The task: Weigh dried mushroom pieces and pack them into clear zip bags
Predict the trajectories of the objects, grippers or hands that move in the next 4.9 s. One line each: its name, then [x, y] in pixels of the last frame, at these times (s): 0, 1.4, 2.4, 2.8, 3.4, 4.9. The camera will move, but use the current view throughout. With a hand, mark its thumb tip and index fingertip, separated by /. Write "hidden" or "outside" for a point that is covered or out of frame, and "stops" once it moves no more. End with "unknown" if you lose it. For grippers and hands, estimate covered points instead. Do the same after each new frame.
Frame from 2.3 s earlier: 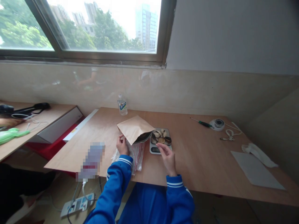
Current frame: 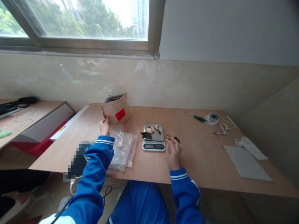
clear zip bag: hidden hidden [119, 152] [117, 155] [136, 149] [135, 154]
bunch of pale and dark mushroom pieces: [151, 131] [151, 131] [151, 131] [151, 131] [151, 131] [139, 138]
left hand: [108, 116]/[108, 119] [129, 148]/[126, 145] [95, 147]/[101, 145] [96, 149]/[106, 143] [127, 149]/[128, 140] [130, 154]/[128, 141]
right hand: [168, 145]/[165, 140] [157, 159]/[154, 159] [142, 157]/[140, 152] [130, 152]/[127, 144] [154, 137]/[157, 139] [133, 144]/[136, 134]

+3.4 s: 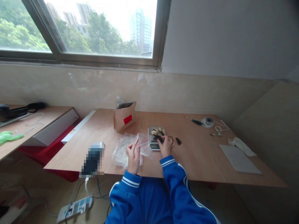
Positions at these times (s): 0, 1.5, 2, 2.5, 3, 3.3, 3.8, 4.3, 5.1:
clear zip bag: [145, 147] [145, 151] [144, 150] [138, 151] [146, 148] [145, 159] [147, 159] [154, 154] [157, 159]
bunch of pale and dark mushroom pieces: [157, 133] [148, 136] [144, 152] [138, 150] [146, 150] [144, 161] [147, 161] [153, 154] [155, 160]
left hand: [138, 147]/[137, 140] [141, 150]/[138, 140] [139, 151]/[136, 141] [129, 148]/[128, 140] [132, 149]/[131, 139] [132, 148]/[134, 146] [139, 149]/[140, 149] [142, 149]/[144, 147] [144, 151]/[144, 150]
right hand: [159, 138]/[161, 139] [144, 141]/[146, 133] [148, 130]/[145, 128] [148, 137]/[147, 132] [154, 145]/[153, 138] [153, 153]/[145, 151] [156, 149]/[148, 150] [168, 147]/[165, 147] [172, 152]/[170, 153]

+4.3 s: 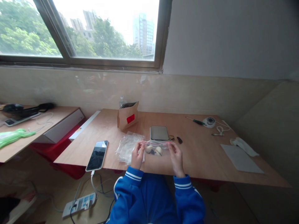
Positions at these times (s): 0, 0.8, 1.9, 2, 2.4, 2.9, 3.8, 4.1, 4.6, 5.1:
clear zip bag: [156, 150] [158, 156] [156, 156] [155, 157] [155, 157] [156, 157] [155, 157] [156, 158] stops
bunch of pale and dark mushroom pieces: [154, 151] [157, 156] [154, 155] [154, 156] [153, 157] [155, 158] [155, 158] [156, 159] [156, 159] [156, 161]
left hand: [144, 145]/[146, 143] [146, 148]/[146, 147] [150, 151]/[151, 151] [149, 151]/[150, 150] [149, 151]/[149, 151] [150, 153]/[151, 153] [149, 154]/[150, 154] [150, 155]/[150, 154] [150, 153]/[151, 153] [152, 154]/[153, 153]
right hand: [169, 144]/[166, 144] [172, 149]/[171, 150] [154, 149]/[154, 152] [154, 149]/[154, 152] [151, 150]/[152, 152] [154, 149]/[153, 153] [153, 152]/[152, 153] [156, 151]/[155, 154] [158, 153]/[156, 153] [157, 155]/[154, 152]

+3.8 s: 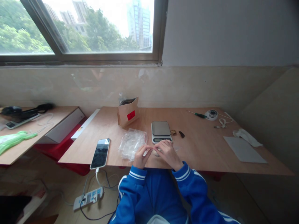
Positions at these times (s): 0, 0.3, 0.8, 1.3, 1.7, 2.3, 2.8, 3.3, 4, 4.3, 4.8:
clear zip bag: [158, 152] [159, 153] [160, 153] [159, 155] [159, 153] [159, 153] [158, 152] [159, 152] [177, 150] [201, 133] [202, 131]
bunch of pale and dark mushroom pieces: [157, 153] [159, 154] [159, 154] [159, 156] [159, 154] [159, 153] [158, 152] [158, 152] [177, 152] [198, 133] [199, 131]
left hand: [151, 150]/[153, 150] [152, 151]/[153, 150] [152, 149]/[154, 148] [154, 149]/[155, 148] [156, 150]/[158, 149] [152, 148]/[155, 148] [150, 147]/[153, 148] [149, 146]/[151, 147] [154, 145]/[158, 144] [148, 145]/[153, 146] [145, 149]/[146, 152]
right hand: [155, 148]/[155, 149] [158, 147]/[158, 150] [160, 148]/[159, 148] [159, 150]/[157, 147] [160, 146]/[160, 151] [162, 146]/[161, 149] [164, 145]/[163, 149] [169, 144]/[167, 146] [190, 140]/[188, 140] [211, 126]/[212, 129] [183, 135]/[179, 134]

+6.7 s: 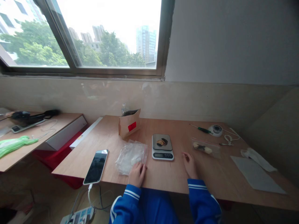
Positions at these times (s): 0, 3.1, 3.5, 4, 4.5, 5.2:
brown kraft paper pouch: [129, 124] hidden hidden [136, 132] [137, 131] [139, 135]
handful of brown mushroom pieces: hidden hidden hidden hidden [134, 128] [144, 148]
right hand: [184, 153]/[181, 152] [187, 158]/[185, 158] stops

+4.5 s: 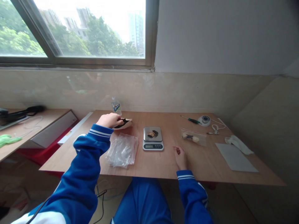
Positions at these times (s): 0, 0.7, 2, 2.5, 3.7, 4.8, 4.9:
handful of brown mushroom pieces: [121, 121] [133, 140] [145, 150] [142, 152] [149, 135] stops
left hand: [125, 121]/[120, 124] [136, 139]/[133, 142] [146, 145]/[147, 149] [143, 145]/[144, 149] [146, 142]/[147, 139] [131, 148]/[131, 142] [131, 145]/[130, 139]
right hand: [175, 148]/[173, 148] [175, 147]/[174, 147] [159, 138]/[158, 134] [164, 132]/[162, 129] [172, 144]/[168, 144] stops

